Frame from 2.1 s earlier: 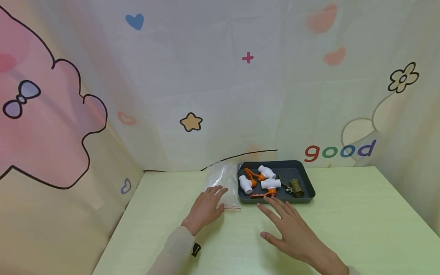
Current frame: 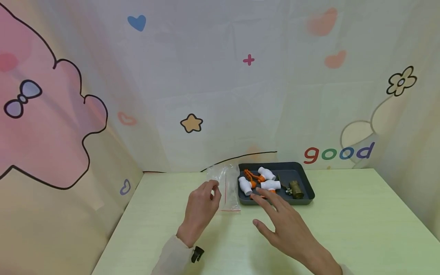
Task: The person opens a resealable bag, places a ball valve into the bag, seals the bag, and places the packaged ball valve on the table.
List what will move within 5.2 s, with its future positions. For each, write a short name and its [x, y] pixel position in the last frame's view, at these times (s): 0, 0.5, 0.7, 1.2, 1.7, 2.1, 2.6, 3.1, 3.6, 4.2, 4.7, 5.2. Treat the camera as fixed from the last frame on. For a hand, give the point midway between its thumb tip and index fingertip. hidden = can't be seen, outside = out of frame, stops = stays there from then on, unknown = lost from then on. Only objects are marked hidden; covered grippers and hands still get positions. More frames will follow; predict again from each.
clear resealable plastic bag: [225, 184] [231, 184] [236, 184] [245, 185] [249, 186] [246, 194] [249, 189] [251, 190] [249, 196] [245, 208] [241, 213] [237, 212]
left hand: [219, 185] [225, 186] [229, 187] [239, 192] [246, 195] [246, 199] [237, 199] [234, 201] [239, 202] [233, 199] [230, 199] [228, 199]
right hand: [251, 204] [248, 196] [245, 194] [244, 194] [253, 194] [257, 197] [267, 198] [271, 198] [265, 198] [256, 204] [258, 201] [266, 185]

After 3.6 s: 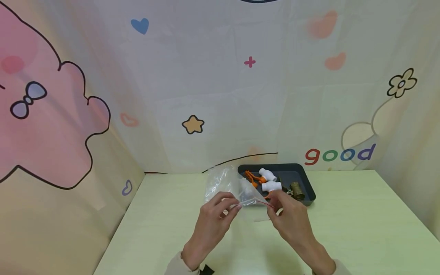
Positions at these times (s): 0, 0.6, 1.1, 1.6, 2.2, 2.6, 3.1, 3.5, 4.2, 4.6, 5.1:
clear resealable plastic bag: [250, 196] [246, 209] [242, 213] stops
white ball valve with orange handle: [272, 187] [272, 187] [272, 187] [272, 187] [272, 187] [260, 194] [261, 194] [268, 188] [260, 188] [266, 186] [268, 192]
left hand: [240, 203] [234, 200] [231, 199] [229, 200] [230, 200] [233, 200] stops
right hand: [266, 199] [257, 205] [259, 202] [267, 186] [259, 185] [255, 189] [255, 192] [255, 194] [257, 188] [265, 184] [268, 180]

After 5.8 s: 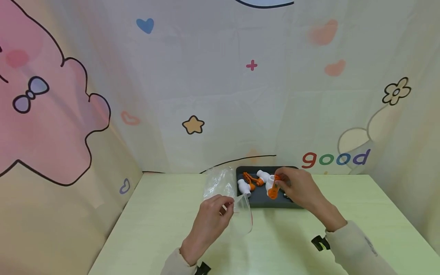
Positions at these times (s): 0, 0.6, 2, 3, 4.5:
white ball valve with orange handle: [273, 189] [274, 190] [254, 208] [247, 211] [242, 223]
right hand: [273, 179] [278, 183] [260, 204] [248, 203] [246, 204]

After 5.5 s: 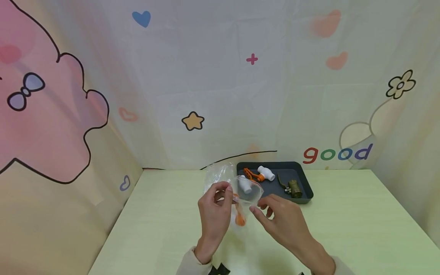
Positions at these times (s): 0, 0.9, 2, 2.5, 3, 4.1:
clear resealable plastic bag: [243, 209] [251, 211] [256, 212] stops
white ball valve with orange handle: [239, 214] [252, 221] [257, 222] stops
left hand: [232, 183] [233, 185] [253, 185] [256, 189] [255, 190] [250, 191]
right hand: [254, 206] [258, 189] [260, 188] [260, 190] [261, 190] [263, 190]

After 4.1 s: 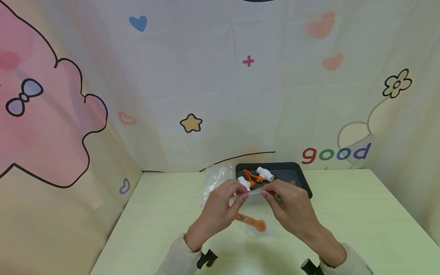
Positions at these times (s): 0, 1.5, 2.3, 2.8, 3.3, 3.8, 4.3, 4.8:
left hand: [248, 193] [244, 196] [244, 197] [242, 197] [240, 199] [238, 199] stops
right hand: [261, 191] [263, 191] [262, 192] [264, 192] [265, 191] [266, 190] [267, 190] [270, 189]

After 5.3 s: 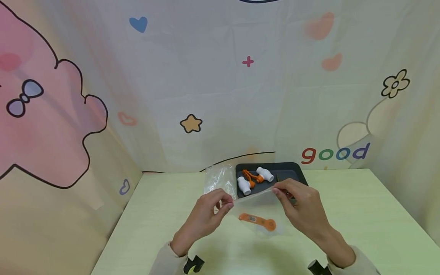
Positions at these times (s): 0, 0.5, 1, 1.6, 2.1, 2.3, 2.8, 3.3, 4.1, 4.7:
clear resealable plastic bag: [258, 214] [259, 214] [259, 214] [260, 214] [257, 215] [253, 215] [239, 222] [222, 230] [200, 244] [206, 234]
white ball valve with orange handle: [264, 225] [266, 225] [267, 225] [266, 224] [261, 226] [254, 226] [236, 231] [220, 239] [196, 253] [201, 244]
left hand: [234, 201] [233, 203] [230, 203] [234, 201] [233, 198] [229, 197] [217, 200] [200, 208] [181, 216] [190, 202]
right hand: [272, 189] [274, 188] [275, 187] [275, 188] [273, 189] [273, 191] [261, 199] [244, 209] [221, 221] [226, 200]

